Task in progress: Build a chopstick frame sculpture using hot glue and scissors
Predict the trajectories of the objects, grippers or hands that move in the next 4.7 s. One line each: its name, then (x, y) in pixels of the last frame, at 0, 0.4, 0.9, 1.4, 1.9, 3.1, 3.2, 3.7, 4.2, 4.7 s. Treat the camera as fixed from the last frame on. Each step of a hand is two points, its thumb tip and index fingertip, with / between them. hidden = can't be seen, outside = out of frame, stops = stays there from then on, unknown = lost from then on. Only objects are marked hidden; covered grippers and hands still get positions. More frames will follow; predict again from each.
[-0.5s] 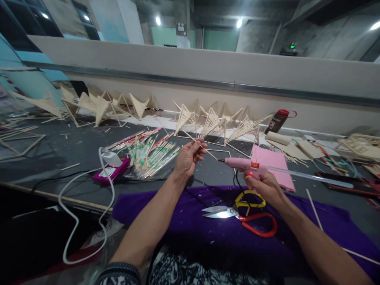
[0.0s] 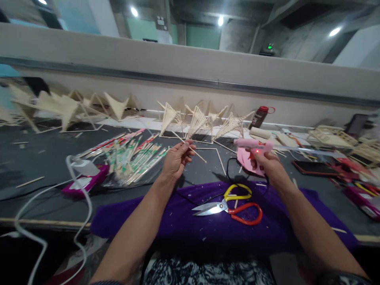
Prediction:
pink hot glue gun: (256, 146) (273, 157) (268, 166) stops
single wooden chopstick: (190, 147) (197, 151) (202, 156) (196, 151) (209, 152) (203, 176) stops
left hand: (190, 144)/(192, 142) (199, 149)/(200, 148) (202, 152)/(204, 151) (201, 151)/(202, 151) (187, 162)/(188, 158) (184, 171)/(187, 166) stops
right hand: (254, 154)/(249, 159) (268, 157)/(268, 163) (267, 160)/(274, 165) (199, 160)/(203, 158) (215, 159)/(215, 159) (210, 176)/(210, 176) stops

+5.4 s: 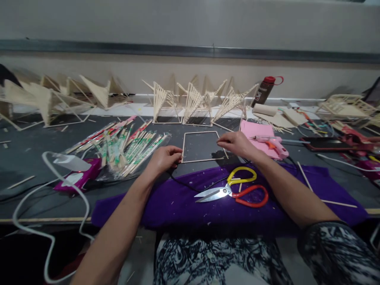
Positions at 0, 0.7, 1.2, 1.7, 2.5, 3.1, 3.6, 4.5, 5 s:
single wooden chopstick: (203, 161) (205, 160) (205, 160) (205, 160) (204, 161) (203, 160) (203, 161) (203, 160) (215, 158)
left hand: (184, 156)/(184, 154) (185, 157)/(184, 154) (186, 158)/(184, 154) (186, 158)/(184, 154) (185, 158)/(184, 155) (185, 157)/(184, 155) (185, 157)/(184, 154) (178, 151)/(179, 148) (218, 153)/(220, 150)
right hand: (219, 146)/(218, 147) (233, 157)/(228, 155) (228, 157)/(223, 155) (226, 157)/(221, 155) (226, 157)/(221, 157) (226, 157)/(221, 156) (226, 157)/(220, 156) (229, 158)/(227, 159) (229, 152)/(226, 152)

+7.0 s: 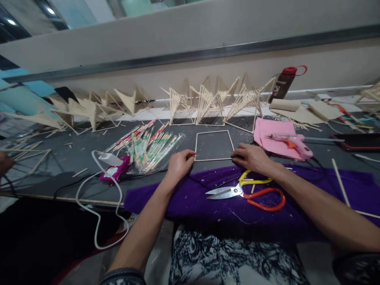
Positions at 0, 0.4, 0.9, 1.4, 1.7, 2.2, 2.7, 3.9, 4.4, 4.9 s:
left hand: (193, 159)/(195, 154) (190, 158)/(192, 154) (194, 160)/(193, 161) (194, 160)/(193, 161) (194, 160)/(193, 161) (194, 160)/(193, 161) (192, 157)/(193, 160) (181, 148)/(184, 155) (191, 149)/(191, 146) (189, 147)/(189, 144)
right hand: (233, 159)/(233, 158) (234, 159)/(233, 157) (235, 158)/(233, 157) (234, 157)/(233, 158) (234, 157)/(233, 159) (238, 152)/(236, 155) (237, 157)/(235, 158) (242, 147)/(245, 150) (239, 151)/(242, 152) (252, 127)/(254, 132)

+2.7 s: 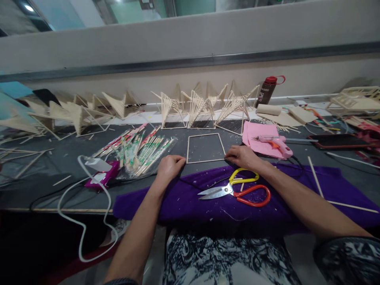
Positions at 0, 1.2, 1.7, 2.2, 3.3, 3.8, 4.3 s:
pair of wooden chopsticks: (316, 177) (316, 177) (316, 177) hidden (328, 178) (326, 192) (285, 239)
left hand: (184, 160)/(185, 163) (174, 151)/(176, 158) (183, 152)/(183, 149) (182, 150)/(182, 147) (184, 150)/(182, 147) (185, 151)/(183, 149) (228, 235)/(228, 223)
right hand: (228, 158)/(226, 159) (232, 149)/(234, 152) (229, 153)/(231, 154) (238, 130)/(240, 134) (331, 184)/(330, 185) (345, 201)/(349, 206) (271, 251)/(272, 266)

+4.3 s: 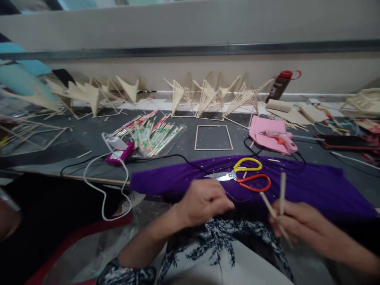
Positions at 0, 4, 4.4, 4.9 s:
pair of wooden chopsticks: (280, 214) (253, 192) (268, 199) (272, 204)
left hand: (232, 204)/(232, 198) (266, 201)/(266, 203) (281, 210)/(281, 212) (290, 221)/(292, 219)

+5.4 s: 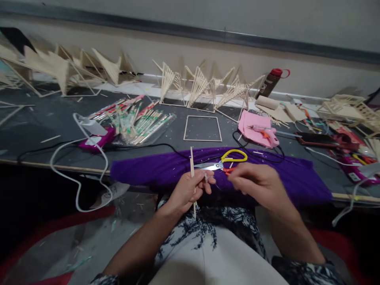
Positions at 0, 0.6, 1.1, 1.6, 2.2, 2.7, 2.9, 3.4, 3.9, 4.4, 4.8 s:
pair of wooden chopsticks: (194, 182) (186, 181) (171, 151) (186, 158) (193, 181) (240, 149) (244, 157) (213, 189) (204, 155) (207, 157) (204, 156)
left hand: (208, 172)/(212, 175) (201, 181)/(201, 170) (188, 146)/(191, 147) (202, 153)/(205, 163) (215, 162)/(213, 178) (210, 184)/(215, 187) (205, 186)/(204, 190) (215, 193)/(214, 195) (209, 154)/(211, 154) (210, 154)/(213, 155) (205, 151)/(209, 152)
right hand: (228, 178)/(225, 181) (203, 187)/(199, 186) (203, 221)/(199, 221) (217, 155)/(208, 146) (204, 157)/(199, 151) (269, 125)/(264, 126) (267, 135)/(263, 137) (219, 171)/(217, 171) (224, 153)/(219, 152) (218, 163)/(215, 163) (234, 152)/(232, 157)

